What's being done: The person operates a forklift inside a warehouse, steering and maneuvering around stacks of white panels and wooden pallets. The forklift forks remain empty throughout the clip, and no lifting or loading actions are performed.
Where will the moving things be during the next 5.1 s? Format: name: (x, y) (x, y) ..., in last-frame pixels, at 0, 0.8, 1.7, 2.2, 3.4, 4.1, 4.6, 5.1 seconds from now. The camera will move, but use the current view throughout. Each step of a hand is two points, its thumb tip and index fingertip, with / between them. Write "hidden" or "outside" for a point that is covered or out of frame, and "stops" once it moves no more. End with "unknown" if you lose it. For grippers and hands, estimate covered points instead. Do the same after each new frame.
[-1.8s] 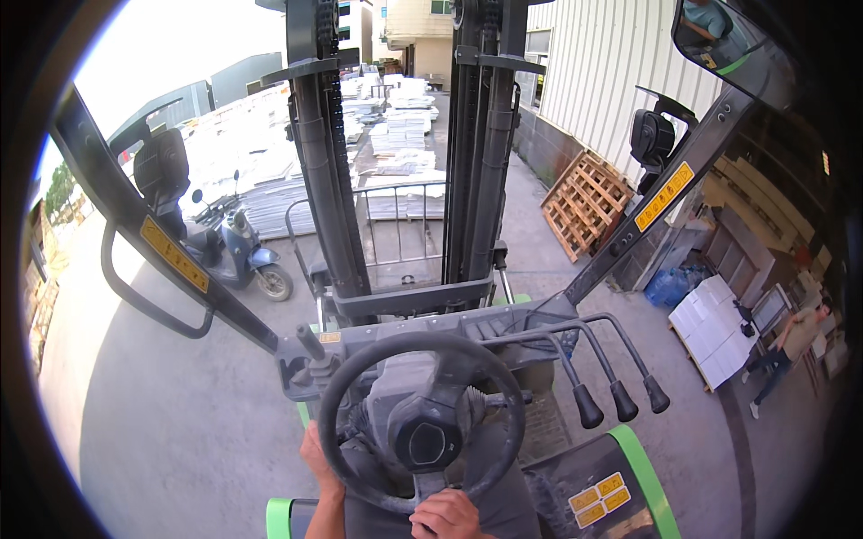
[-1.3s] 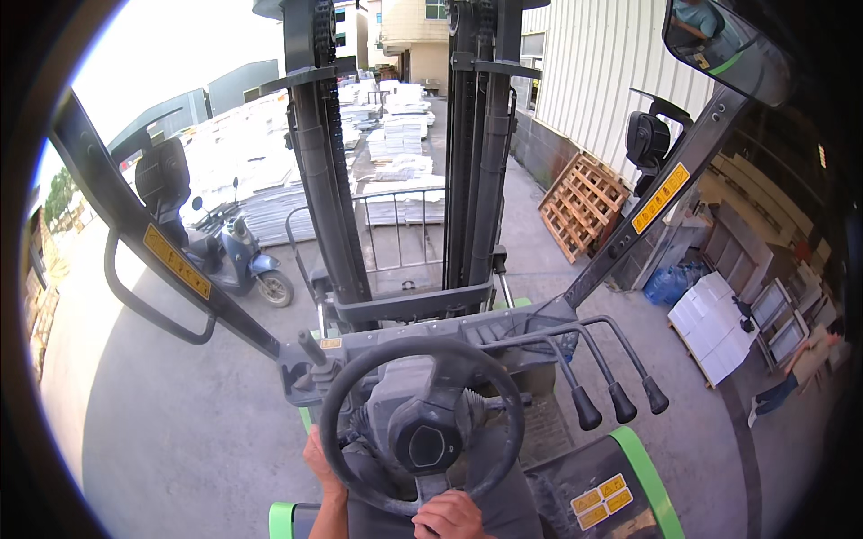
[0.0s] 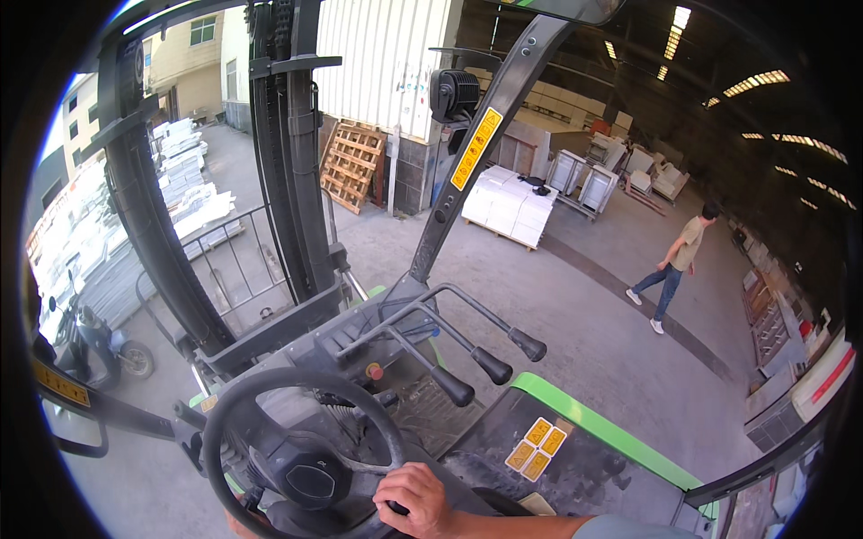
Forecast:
black steering wheel: (305, 462) (304, 474) (293, 479) (293, 479) (277, 446) (269, 506) (266, 482) (264, 484)
black-knobbed hydraulic lift lever: (453, 387) (453, 387) (465, 447) (445, 443) (434, 449) stops
left hand: (237, 501)/(243, 501) (225, 496)/(240, 497) (234, 506)/(236, 503) (220, 498)/(226, 501) (218, 460)/(223, 464) (220, 500)/(242, 507) (209, 493)/(223, 498) (214, 502)/(228, 506)
right hand: (381, 501)/(381, 496) (368, 447)/(370, 442) (461, 443)/(461, 416) (428, 446)/(442, 414) (198, 523)/(196, 519) (354, 464)/(352, 462) (350, 490)/(351, 488) (349, 489)/(349, 488)

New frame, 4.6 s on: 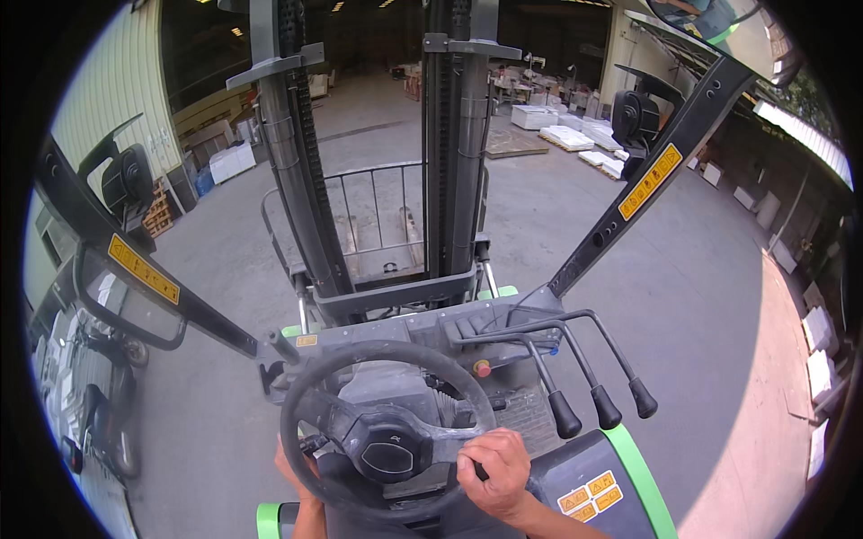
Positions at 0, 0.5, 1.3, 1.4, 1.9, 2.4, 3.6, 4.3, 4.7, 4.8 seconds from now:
black steering wheel: (388, 431) (393, 432) (396, 436) (393, 441) (405, 443) (424, 450) (389, 332) (371, 268) (365, 261) (375, 244)
left hand: (290, 435)/(301, 442) (291, 445)/(303, 452) (282, 412)/(297, 431) (274, 410)/(295, 429) (338, 458)/(361, 463) (430, 473)/(442, 483) (435, 419)/(441, 425) (412, 375)/(417, 379) (393, 369)/(396, 372) (393, 369)/(395, 372)
right hand: (465, 455)/(471, 452) (471, 452)/(476, 450) (467, 498)/(470, 497) (451, 515)/(452, 515) (292, 485)/(291, 482) (523, 425)/(523, 421) (385, 402)/(386, 394) (397, 208)/(400, 207) (433, 255)/(435, 255) (434, 259)/(435, 257)

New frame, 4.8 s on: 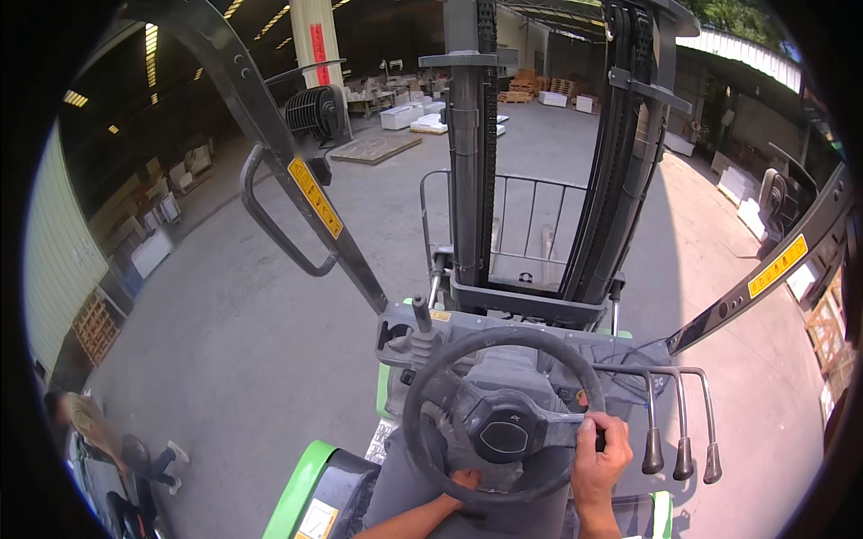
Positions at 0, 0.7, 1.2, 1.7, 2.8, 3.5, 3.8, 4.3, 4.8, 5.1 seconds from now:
black steering wheel: (504, 416) (524, 420) (511, 413) (484, 427) (432, 423) (476, 415) (471, 427) (458, 435) (453, 438) (449, 444)
left hand: (476, 480)/(478, 482) (482, 473)/(483, 481) (481, 472)/(481, 479) (477, 476)/(479, 486) (460, 466)/(465, 475) (467, 467)/(471, 477) (468, 473)/(470, 485) (462, 475)/(460, 487) (457, 481)/(454, 491) (450, 480)/(453, 488)
right hand: (588, 426)/(589, 423) (500, 325)/(506, 325) (449, 491)/(451, 486) (570, 388)/(573, 383) (442, 328)/(445, 325) (522, 475)/(524, 471) (567, 415)/(569, 410) (552, 433)/(557, 426) (520, 480)/(530, 474) (539, 442)/(544, 436)

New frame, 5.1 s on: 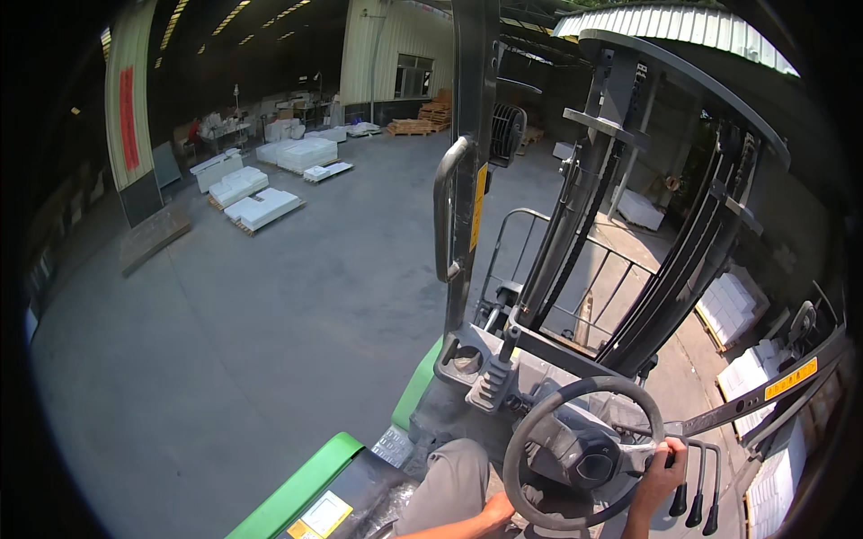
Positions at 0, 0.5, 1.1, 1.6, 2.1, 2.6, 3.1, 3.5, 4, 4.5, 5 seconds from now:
left hand: (523, 496)/(520, 504) (527, 492)/(523, 501) (528, 479)/(528, 487) (535, 389)/(536, 391) (562, 374)/(551, 387) (562, 372)/(552, 388) (562, 374)/(552, 390) (561, 374)/(551, 391) (568, 372)/(558, 389) stops
right hand: (665, 448)/(667, 444) (660, 395)/(661, 392) (673, 400)/(677, 396) (684, 393)/(687, 390) (679, 374)/(684, 371) (673, 363)/(680, 359) (684, 375)/(690, 371) (694, 426)/(698, 421) (680, 459)/(687, 455) (687, 454)/(695, 450) (681, 457)/(689, 453)

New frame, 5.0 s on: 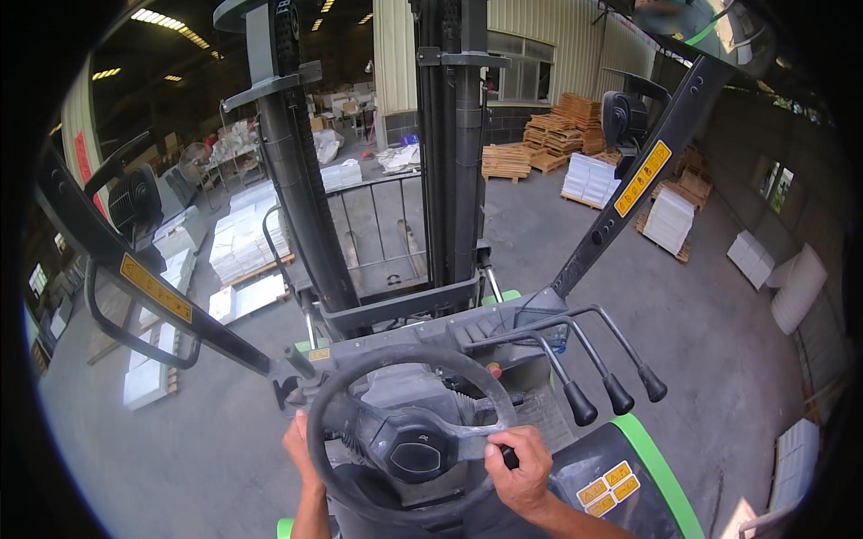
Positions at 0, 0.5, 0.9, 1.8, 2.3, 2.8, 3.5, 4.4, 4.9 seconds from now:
black steering wheel: (411, 437) (411, 432) (412, 436) (412, 436) (412, 436) (412, 436) (409, 435) (395, 401) (392, 400)
black-knobbed hydraulic tilt lever: (618, 395) (618, 395) (618, 395) (618, 395) (620, 385) (601, 306) (579, 334) stops
left hand: (298, 411)/(314, 430) (294, 419)/(309, 437) (291, 422)/(305, 438) (299, 414)/(311, 433) (299, 409)/(316, 429) (294, 405)/(307, 426) (293, 412)/(308, 431) (288, 376)/(302, 395) (289, 368)/(305, 383)
right hand: (491, 448)/(497, 441) (455, 528)/(459, 525) (535, 470)/(539, 461) (656, 399)/(663, 387) (618, 373)/(620, 364) (601, 295)/(599, 289) (434, 524)/(426, 501) (404, 307)/(405, 298) (365, 468)/(365, 461)

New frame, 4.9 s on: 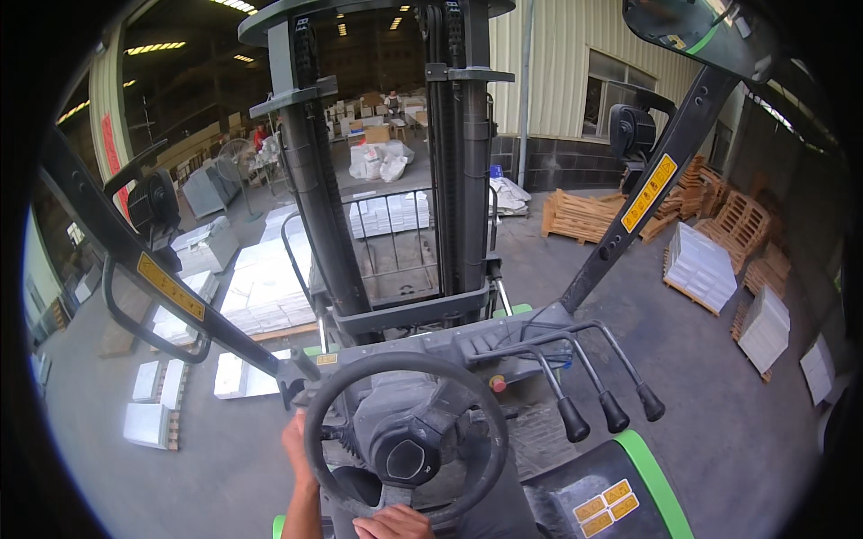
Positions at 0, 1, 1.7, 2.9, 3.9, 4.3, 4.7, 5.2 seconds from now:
black steering wheel: (406, 441) (404, 420) (410, 398) (410, 391) stops
black-knobbed hydraulic tilt lever: (612, 412) (612, 412) (612, 412) (576, 374) (575, 373) (575, 377) (573, 368) (567, 339)
left hand: (298, 410)/(314, 424) (297, 385)/(306, 403) (303, 363)/(314, 379) (303, 357)/(315, 374) (302, 350)/(314, 370) (304, 356)/(314, 376) (304, 345)/(313, 366) (308, 335)/(316, 355)
right hand: (366, 529)/(367, 524) (353, 496)/(354, 487) (441, 328)/(442, 320) (564, 368)/(576, 360) (562, 367)/(572, 361) (563, 372)/(574, 365) (560, 363)/(571, 356) (552, 337)/(566, 329)

